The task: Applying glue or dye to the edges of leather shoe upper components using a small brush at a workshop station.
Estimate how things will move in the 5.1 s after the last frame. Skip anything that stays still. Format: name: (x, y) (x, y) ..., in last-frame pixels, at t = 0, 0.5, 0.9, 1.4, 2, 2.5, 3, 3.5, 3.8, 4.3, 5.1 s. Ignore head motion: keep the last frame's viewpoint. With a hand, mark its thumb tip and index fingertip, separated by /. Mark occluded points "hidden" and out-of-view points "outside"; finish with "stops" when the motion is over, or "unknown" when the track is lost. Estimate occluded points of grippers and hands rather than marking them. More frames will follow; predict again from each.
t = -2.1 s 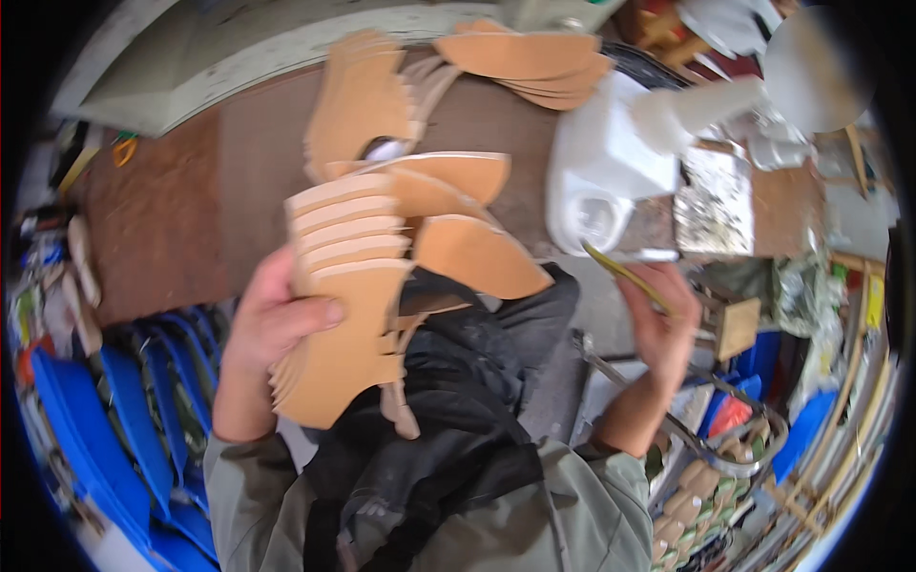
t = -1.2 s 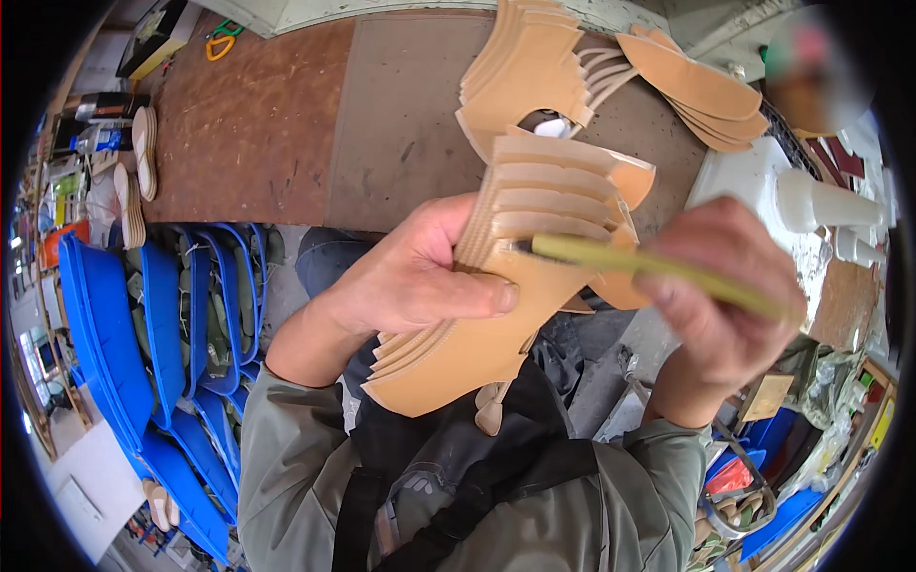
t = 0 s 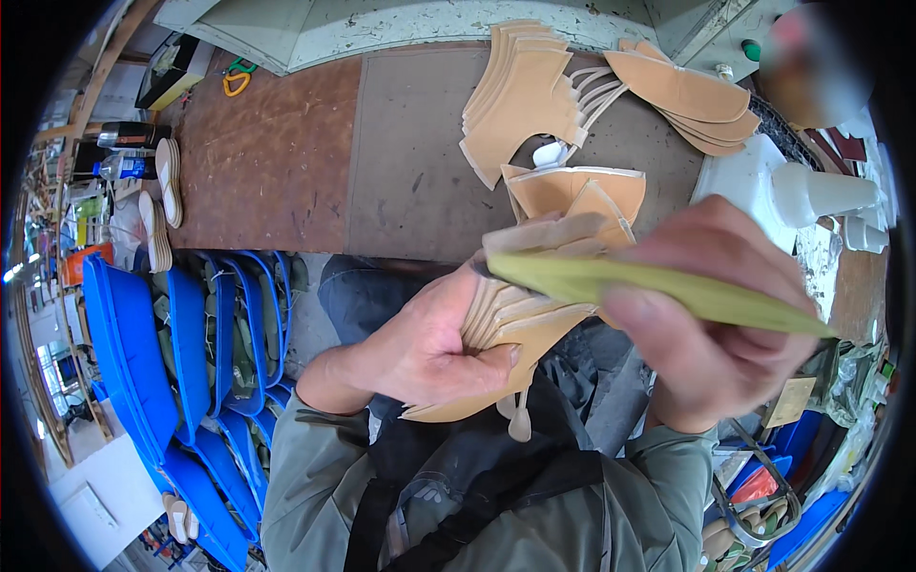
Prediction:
yellow-green glue brush: (651, 289) (670, 274) (736, 219) (677, 299) (643, 318) (691, 335) (738, 250) (760, 275) (750, 275) stops
stack of tan leather shoe uppers: (522, 317) (505, 329) (496, 334) (496, 331) (493, 335) (486, 328) (495, 347) (452, 342) (459, 355) (398, 327) (220, 376)
left hand: (505, 356)/(544, 239) (483, 364)/(516, 268) (480, 382)/(521, 270) (470, 380)/(509, 267) (494, 372)/(526, 266) (468, 369)/(507, 265) (486, 388)/(524, 278) (435, 366)/(455, 256) (452, 376)/(476, 240) (494, 559)/(598, 237) (181, 491)/(117, 271)
right hand: (665, 269)/(669, 220) (695, 235)/(682, 211) (732, 250)/(719, 209) (680, 337)/(687, 292) (602, 324)/(606, 281) (679, 315)/(677, 298) (720, 255)/(709, 240) (752, 273)/(756, 275) (656, 334)/(678, 314) (501, 359)/(513, 304) (478, 379)/(440, 318)

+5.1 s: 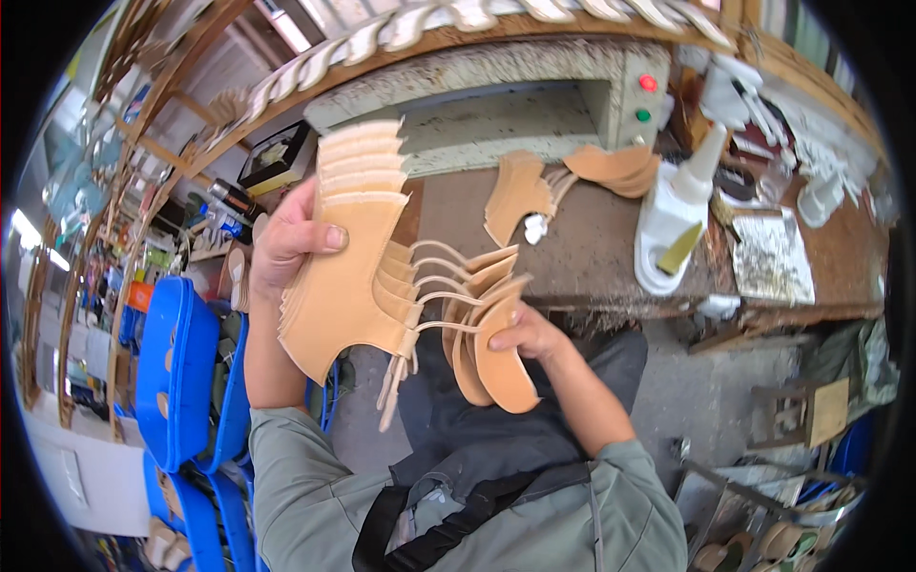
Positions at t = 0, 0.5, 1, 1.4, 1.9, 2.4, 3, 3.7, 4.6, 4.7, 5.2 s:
stack of tan leather shoe uppers: (351, 265) (375, 229) (402, 214) (394, 210) stops
stack of tan leather shoe uppers: (611, 167) (611, 167) (611, 167) (611, 167) (611, 167) (611, 167) (605, 166) (537, 210) (538, 246) (544, 244) (537, 307)
left hand: (342, 239)/(368, 168) (361, 217)/(361, 201) (392, 206)/(378, 200) (389, 209)/(369, 205) (497, 215)/(475, 200) (509, 199)/(485, 193) (524, 192)/(513, 184) (460, 245)/(478, 215) (437, 257)/(442, 232) (436, 237)/(434, 222) (530, 290)/(543, 289)
right hand: (497, 343)/(472, 312) (458, 169)/(459, 153) (459, 136)/(460, 108) (566, 239)/(573, 231) (569, 246)/(573, 244) (564, 249)/(568, 247) (563, 251)/(566, 249) (562, 218)/(575, 184) (554, 258)/(565, 236) (560, 257)/(574, 243) (559, 293)/(561, 285)

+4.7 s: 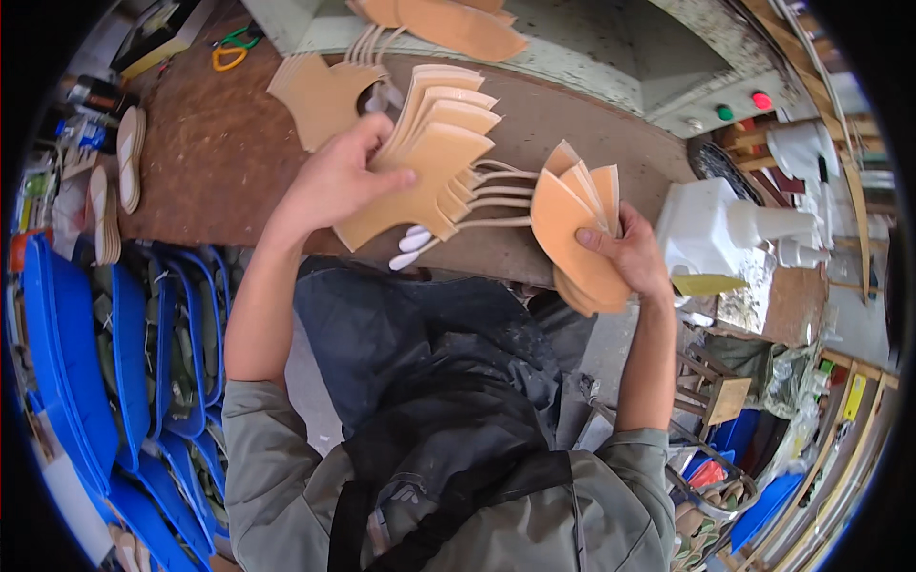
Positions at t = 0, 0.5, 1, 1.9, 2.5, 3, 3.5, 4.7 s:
stack of tan leather shoe uppers: (577, 229) (544, 310) (547, 312) (526, 315) (523, 307) stops
left hand: (410, 174)/(405, 141) (546, 294)/(551, 281) (557, 298)/(554, 277) (529, 292)/(527, 272) (524, 289)/(520, 274) (530, 290)/(528, 281) stops
right hand: (579, 239)/(590, 215) (583, 307)/(573, 280) (596, 298)/(580, 272) (570, 297)/(556, 297) (568, 290)/(560, 295) (569, 300)/(557, 301) (563, 293)/(555, 280) (581, 291)/(560, 288)

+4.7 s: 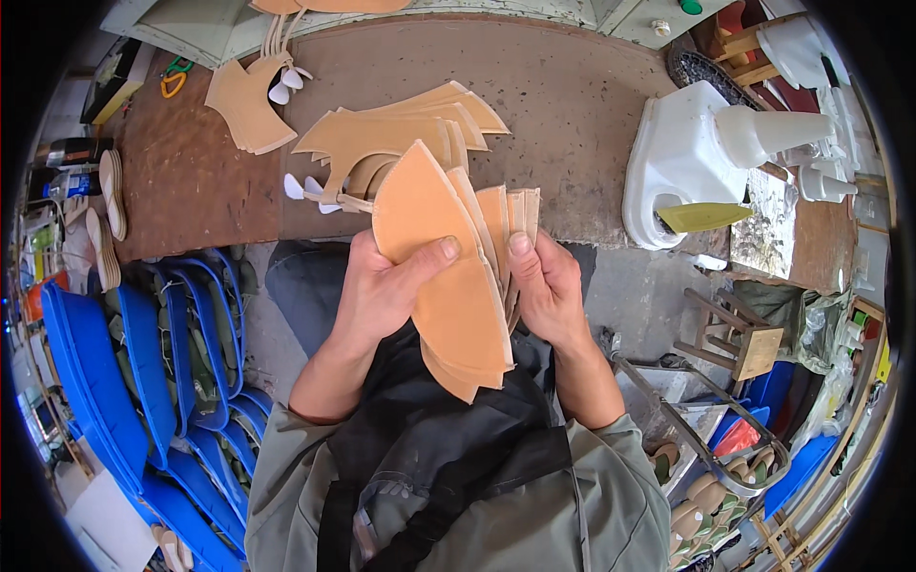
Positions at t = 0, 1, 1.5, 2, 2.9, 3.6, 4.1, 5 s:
yellow-green glue brush: (703, 217) (703, 217) (703, 217) (703, 217) (703, 217) (753, 259) (706, 262) (634, 241)
stack of tan leather shoe uppers: (447, 265) (452, 270) (454, 270) (456, 296) (501, 308) (518, 290) (520, 293) (511, 303)
left hand: (451, 243)/(455, 235) (446, 241)/(450, 226) (450, 234)/(449, 227) (440, 244)/(428, 263) (497, 266)/(519, 239) (512, 244)/(531, 232) stops
right hand: (513, 238)/(496, 237) (507, 233)/(491, 227) (496, 237)/(485, 231) (500, 229)/(494, 222) (533, 250)/(524, 230) (730, 245)/(740, 244) (688, 267)/(694, 254) (631, 269)/(635, 232)

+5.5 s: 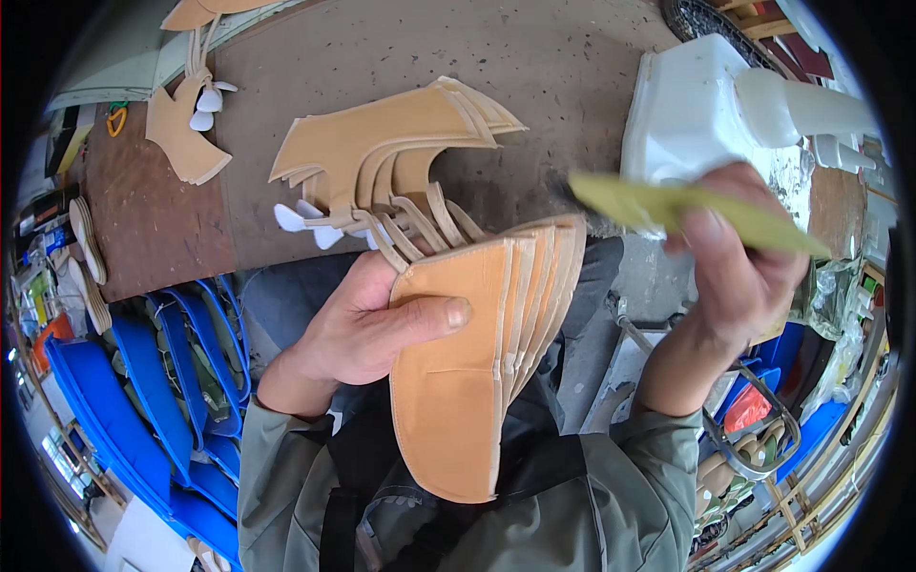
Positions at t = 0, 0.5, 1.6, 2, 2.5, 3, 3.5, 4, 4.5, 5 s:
yellow-green glue brush: (687, 214) (687, 212) (627, 370) (585, 402) (670, 167) (752, 270) (694, 191) (704, 194) stops
stack of tan leather shoe uppers: (461, 357) (437, 362) (453, 349) (458, 349) (433, 355) (450, 318) (382, 220) (477, 232) (480, 263) (463, 260)
left hand: (457, 319)/(477, 243) (426, 330)/(446, 254) (433, 291)/(460, 235) (438, 287)/(462, 244) (420, 310)/(448, 243) (412, 282)/(427, 206) (342, 193)/(358, 161) (422, 175)/(458, 153) (439, 245)/(450, 187) (469, 310)/(480, 269)
right hand: (667, 236)/(666, 192) (693, 219)/(672, 199) (607, 400)/(627, 354) (575, 401)/(574, 377) (683, 208)/(670, 181) (763, 278)/(758, 252) (647, 249)/(672, 232) (532, 331)/(459, 310) (487, 346)/(471, 324) (498, 345)/(491, 314)

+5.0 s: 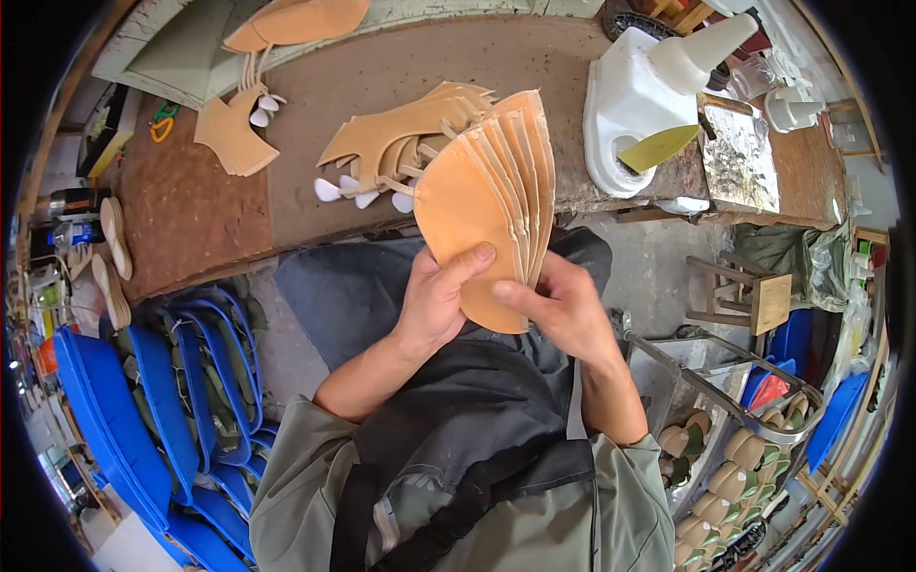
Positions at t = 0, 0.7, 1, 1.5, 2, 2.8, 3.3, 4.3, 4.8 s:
stack of tan leather shoe uppers: (479, 212) (474, 210) (472, 226) (473, 235) (473, 221) (474, 211) (479, 209) (453, 197) (454, 198)
left hand: (486, 249)/(493, 223) (480, 258)/(488, 224) (476, 263)/(482, 233) (475, 270)/(485, 243) (467, 258)/(472, 238) (466, 276)/(476, 237) (483, 274)/(493, 231) (479, 272)/(476, 222) (475, 260)/(476, 219)
right hand: (512, 282)/(505, 263) (539, 249)/(516, 244) (533, 245)/(507, 245) (529, 252)/(532, 264) (523, 257)/(515, 256) (525, 247)/(511, 232) (523, 254)/(514, 236) (532, 246)/(541, 232) (546, 247)/(537, 240)

